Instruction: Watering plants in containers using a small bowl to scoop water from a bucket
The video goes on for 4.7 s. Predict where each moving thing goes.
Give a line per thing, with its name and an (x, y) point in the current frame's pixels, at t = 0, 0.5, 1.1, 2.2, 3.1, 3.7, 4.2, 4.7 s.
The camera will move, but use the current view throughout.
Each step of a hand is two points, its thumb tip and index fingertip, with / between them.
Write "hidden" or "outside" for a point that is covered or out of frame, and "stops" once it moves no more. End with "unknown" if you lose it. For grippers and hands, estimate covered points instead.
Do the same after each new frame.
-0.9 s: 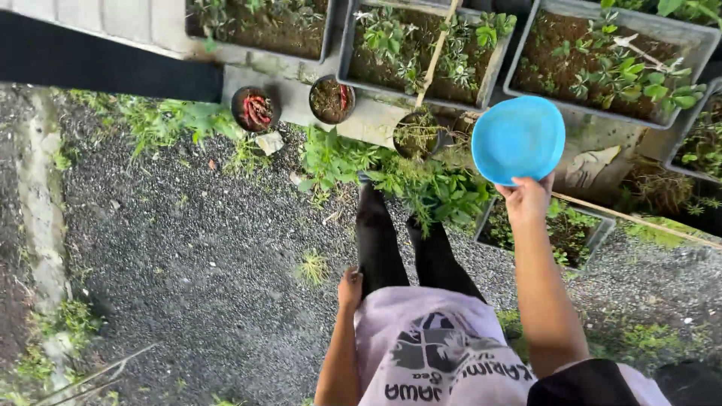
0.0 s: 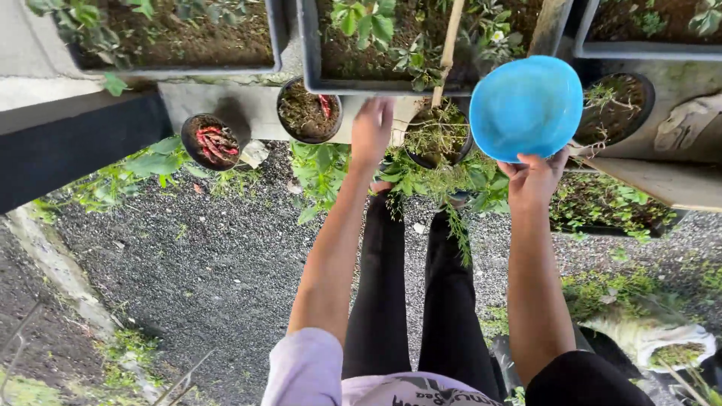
blue plastic bowl: (526, 109) (524, 109) (523, 109) (495, 74) outside (574, 29) outside outside
left hand: (389, 105)/(393, 105) (423, 58)/(430, 49) (413, 59)/(425, 63) (411, 75)/(422, 62) (322, 267)/(311, 254) (350, 228)/(336, 215) (321, 263)/(308, 253) (362, 282)/(346, 261)
right hand: (519, 154)/(565, 134) (521, 157)/(557, 133) (521, 156)/(554, 134) (503, 118)/(535, 91) (543, 33)/outside (548, 93)/(616, 58) (687, 232)/outside outside

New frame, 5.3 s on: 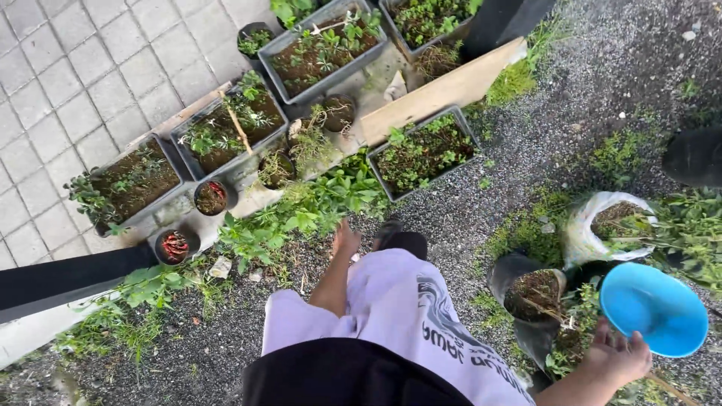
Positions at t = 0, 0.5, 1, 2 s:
blue plastic bowl: (653, 309) outside outside outside
left hand: (358, 231)/(349, 218) (421, 188)/(410, 175) (521, 84)/(506, 74) outside
right hand: (634, 335)/(644, 336) outside outside outside

